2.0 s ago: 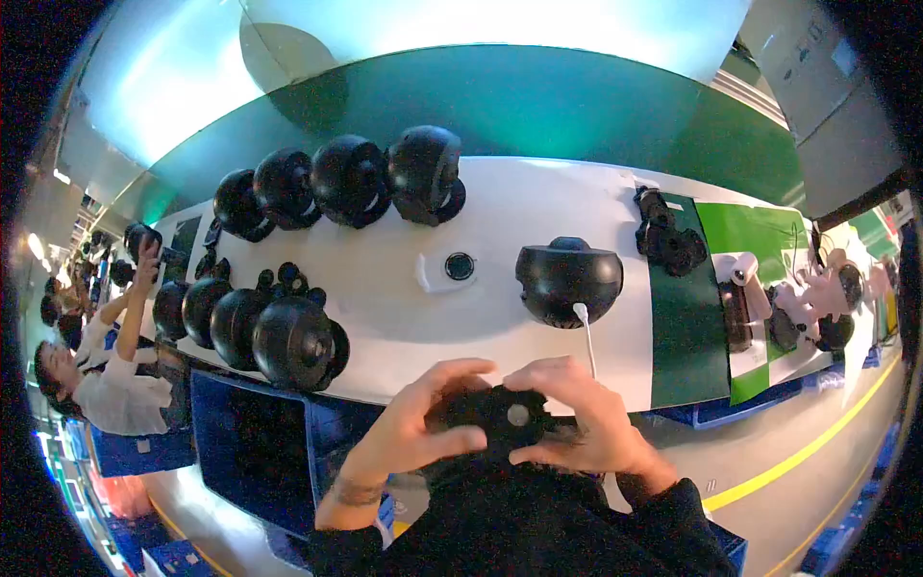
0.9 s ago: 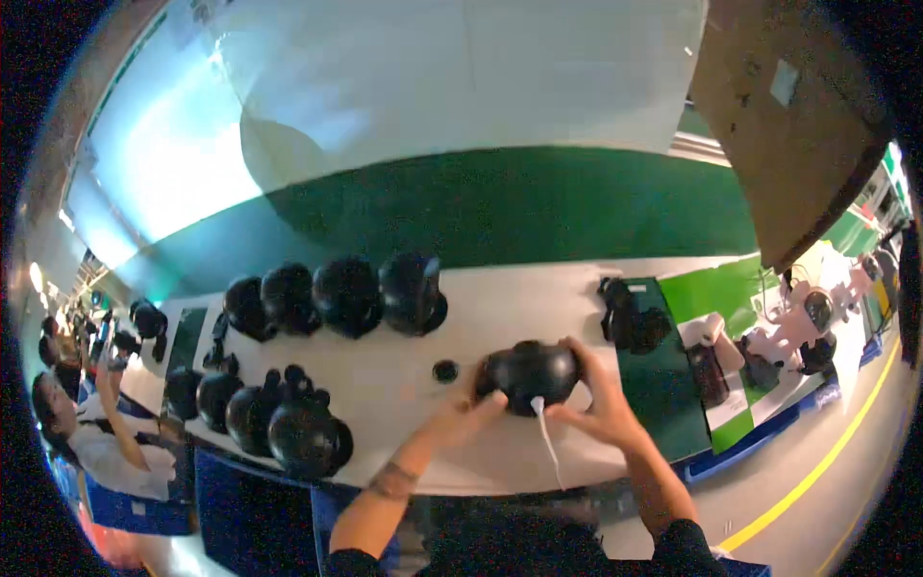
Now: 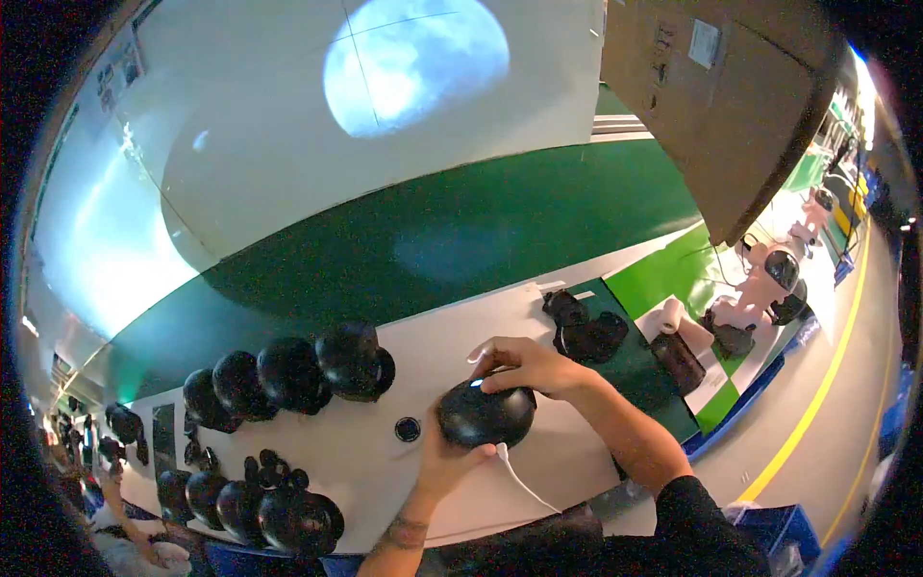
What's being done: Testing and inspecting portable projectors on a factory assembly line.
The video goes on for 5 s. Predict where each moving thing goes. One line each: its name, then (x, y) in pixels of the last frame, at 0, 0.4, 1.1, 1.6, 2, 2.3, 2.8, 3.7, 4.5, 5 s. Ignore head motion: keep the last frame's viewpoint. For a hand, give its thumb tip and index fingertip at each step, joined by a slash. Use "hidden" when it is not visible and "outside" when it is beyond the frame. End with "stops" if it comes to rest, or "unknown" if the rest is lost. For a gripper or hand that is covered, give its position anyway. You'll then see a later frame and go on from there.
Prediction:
right hand: (486, 388)/(470, 363) (512, 418)/(492, 355) (516, 417)/(494, 366) (515, 403)/(499, 353) (517, 404)/(501, 357) (517, 415)/(496, 355) (519, 406)/(503, 348) (511, 404)/(490, 351) (514, 393)/(496, 354) (509, 394)/(500, 356)

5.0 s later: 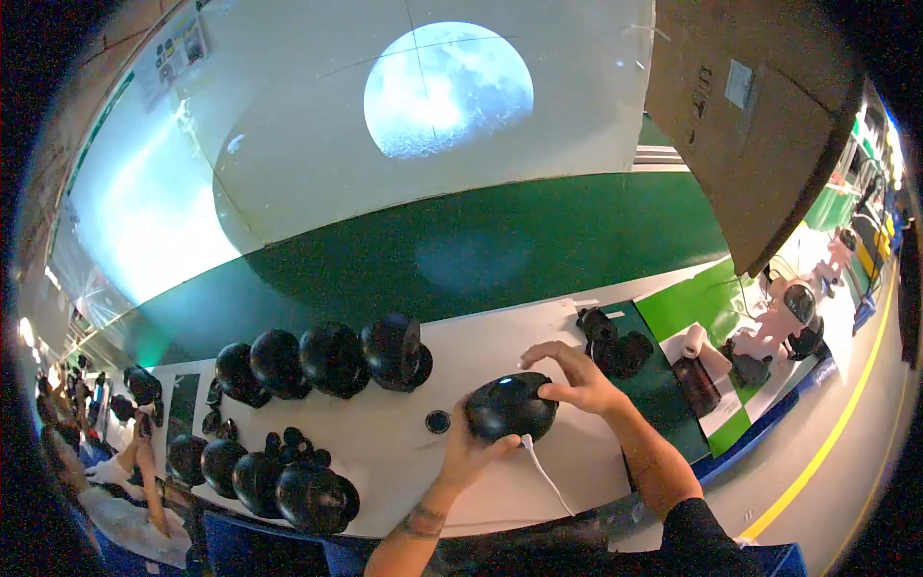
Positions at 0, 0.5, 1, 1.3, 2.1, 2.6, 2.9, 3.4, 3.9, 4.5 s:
left hand: (518, 438)/(483, 393) (516, 439)/(482, 395) (517, 439)/(482, 394) (519, 439)/(484, 393) (517, 437)/(483, 393) (516, 439)/(482, 394) (517, 436)/(484, 393) (510, 428)/(486, 402) (487, 409)/(483, 410) (480, 413)/(475, 398)
right hand: (537, 396)/(532, 361) (540, 389)/(547, 363) (538, 410)/(519, 358) (539, 410)/(526, 357) (535, 409)/(521, 359) (535, 411)/(527, 361) (535, 404)/(522, 352) (530, 400)/(515, 361) (531, 372)/(524, 353) (534, 378)/(524, 350)

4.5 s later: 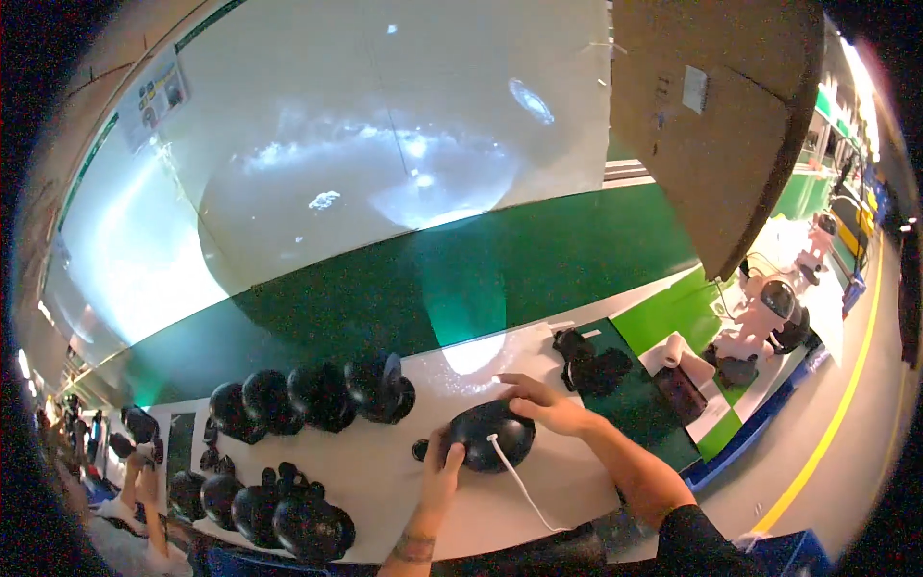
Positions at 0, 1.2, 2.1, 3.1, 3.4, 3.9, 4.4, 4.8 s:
black round projector: (489, 436) (503, 452) (497, 451) (499, 459) (502, 462) (505, 452) stops
white power cable: (521, 489) (530, 531) (519, 518) (530, 524) (530, 524) (528, 519) stops
left hand: (460, 443)/(455, 428) (463, 485)/(454, 452) (479, 475)/(466, 435) (488, 497)/(464, 431) (499, 512)/(465, 433) (491, 499)/(459, 442) stops
right hand: (509, 406)/(499, 378) (546, 490)/(513, 407) (532, 474)/(516, 403) (550, 490)/(508, 413) (549, 490)/(509, 414) (546, 484)/(513, 407) stops

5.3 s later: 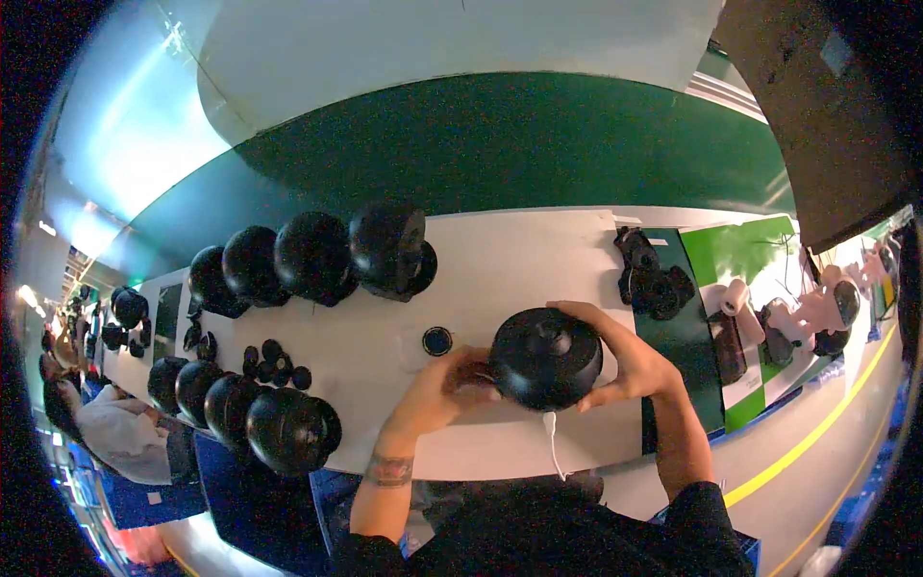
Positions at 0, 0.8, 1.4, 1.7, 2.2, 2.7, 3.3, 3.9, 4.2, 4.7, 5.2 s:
black round projector: (545, 359) (547, 366) (548, 363) (541, 365) (544, 368) (543, 371) (548, 339) (526, 297) (478, 158) (444, 149) (444, 149)
white power cable: (554, 450) (564, 444) (568, 447) (559, 446) (568, 447) (570, 445) (607, 416) (562, 448) (550, 440) (560, 439) (556, 436)
left hand: (497, 396)/(493, 360) (496, 378)/(501, 358) (471, 381)/(473, 362) (489, 393)/(486, 352) (548, 410)/(543, 348) (549, 412)/(544, 344) (555, 384)/(527, 295) (543, 339)/(492, 247) (506, 175)/(444, 123) (495, 197)/(448, 148) (405, 241)/(347, 209)
right hand: (579, 415)/(564, 306) (580, 409)/(564, 303) (585, 412)/(565, 300) (578, 416)/(561, 304) (556, 411)/(551, 405) (556, 404)/(558, 402) (586, 392)/(585, 389) (551, 413)/(544, 405) (539, 409)/(534, 401) stops

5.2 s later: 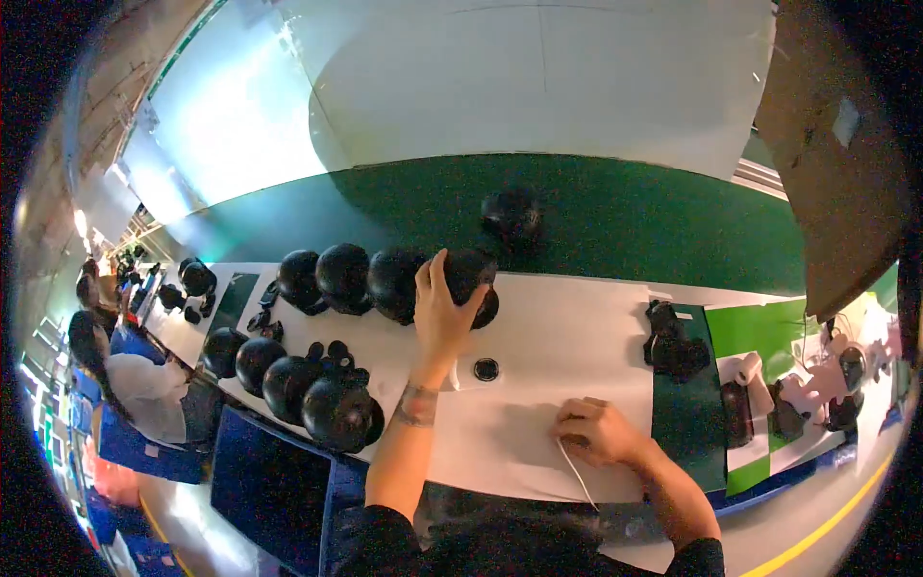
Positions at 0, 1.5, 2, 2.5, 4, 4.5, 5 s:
black round projector: (464, 286) (558, 382) (567, 391) (565, 392) (578, 401) (583, 384) (583, 387)
white slide holder with round black insert: (479, 371) (479, 371) (479, 371) (479, 371) (479, 371) (479, 371) (458, 383)
white power cable: (575, 472) (614, 497) (625, 429) (609, 430) (573, 465) (589, 450) (593, 453)
left hand: (483, 287)/(442, 252) (545, 407)/(557, 335) (551, 410)/(574, 353) (554, 411)/(572, 357) (551, 418)/(547, 369) (484, 387)/(465, 345) (453, 402)/(463, 361)
right hand: (569, 442)/(558, 434) (586, 466)/(590, 454) (585, 396)/(589, 380) (586, 399)/(585, 383) (574, 441)/(622, 387) (577, 427)/(625, 355) (575, 430)/(624, 356)

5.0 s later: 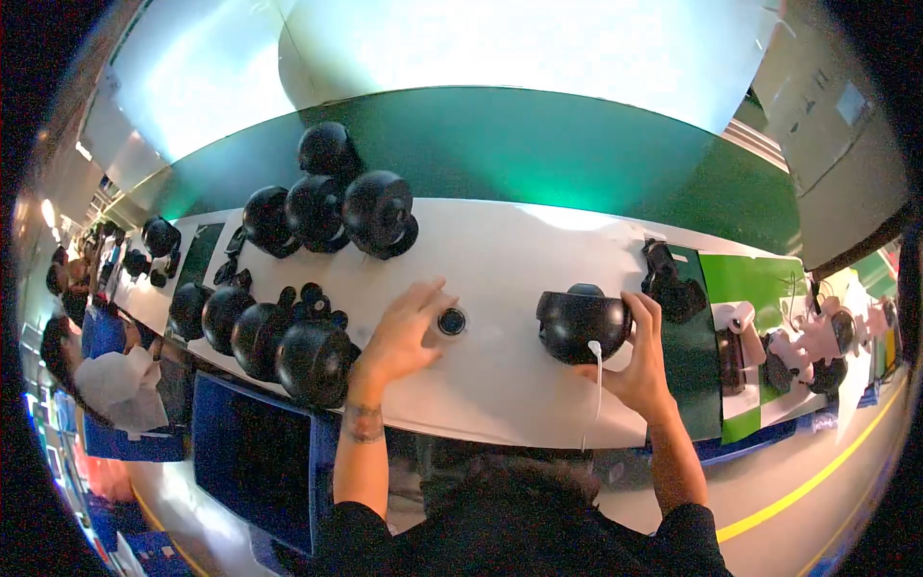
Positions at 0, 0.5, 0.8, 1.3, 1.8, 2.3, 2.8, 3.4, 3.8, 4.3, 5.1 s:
black round projector: (583, 325) (581, 324) (583, 324) (574, 326) (551, 311) (553, 307) (553, 306) (561, 296) (561, 290) (560, 291) (565, 282)
white slide holder with round black insert: (446, 323) (481, 362) (479, 360) (512, 335) hidden hidden hidden hidden hidden hidden hidden
white power cable: (598, 395) (599, 393) (601, 392) (601, 395) (558, 401) (565, 390) (560, 371) (573, 373) (578, 367) (574, 365) (586, 390)
left hand: (441, 345)/(451, 299) (470, 369)/(461, 318) (480, 385)/(469, 346) (518, 348)/(513, 316) (547, 332)/(518, 272) (527, 314)/(513, 272) (503, 292)/(499, 263) (523, 291)/(509, 267) (515, 281)/(505, 252) (504, 270)/(499, 246) (542, 303)/(522, 248)
right hand: (577, 370)/(628, 292) (578, 368)/(627, 291) (577, 369)/(627, 290) (578, 374)/(617, 291) (557, 359)/(600, 285) (561, 354)/(598, 274) (571, 358)/(601, 278) (583, 352)/(619, 259) (588, 346)/(623, 254) unknown

